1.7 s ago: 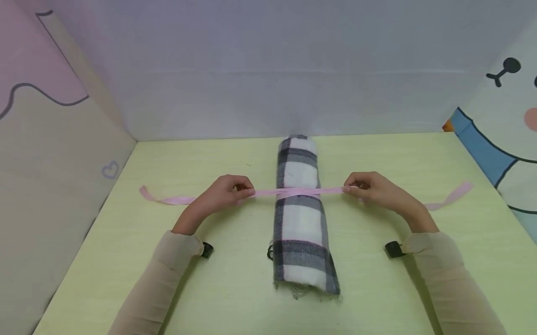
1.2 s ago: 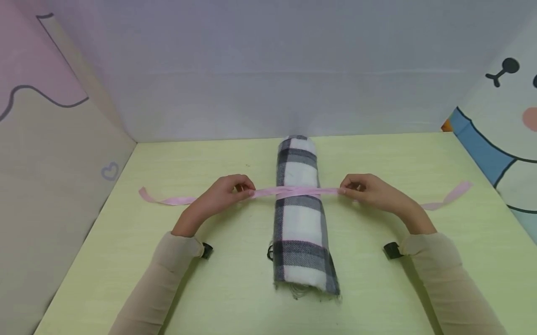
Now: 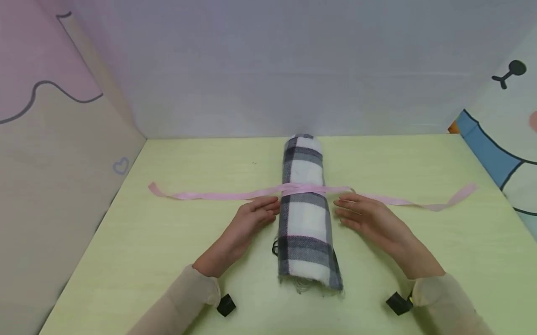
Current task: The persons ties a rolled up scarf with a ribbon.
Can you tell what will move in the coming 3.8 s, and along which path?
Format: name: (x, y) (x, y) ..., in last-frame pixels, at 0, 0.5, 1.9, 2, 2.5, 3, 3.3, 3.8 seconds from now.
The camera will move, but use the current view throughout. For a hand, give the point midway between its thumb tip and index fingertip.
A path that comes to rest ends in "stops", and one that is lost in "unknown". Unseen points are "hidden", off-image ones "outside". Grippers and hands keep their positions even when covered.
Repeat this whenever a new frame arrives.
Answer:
left hand: (273, 205) (271, 198) (267, 184) (266, 184) (263, 188) (260, 184) (260, 182) (262, 180)
right hand: (341, 199) (340, 195) (339, 190) (340, 189) (340, 192) (343, 187) (344, 187) (344, 183)

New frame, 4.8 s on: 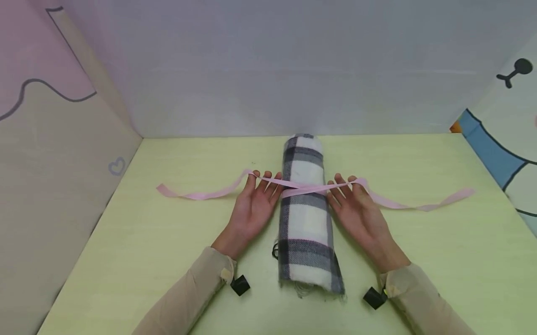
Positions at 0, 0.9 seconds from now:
left hand: (252, 174) (256, 157)
right hand: (352, 183) (353, 164)

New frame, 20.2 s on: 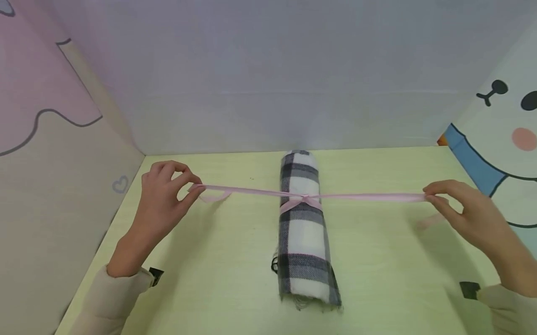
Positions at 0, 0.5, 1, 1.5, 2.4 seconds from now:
left hand: (199, 190) (167, 187) (146, 199) (147, 197) (156, 202)
right hand: (423, 196) (433, 193) (441, 193) (445, 194) (436, 206)

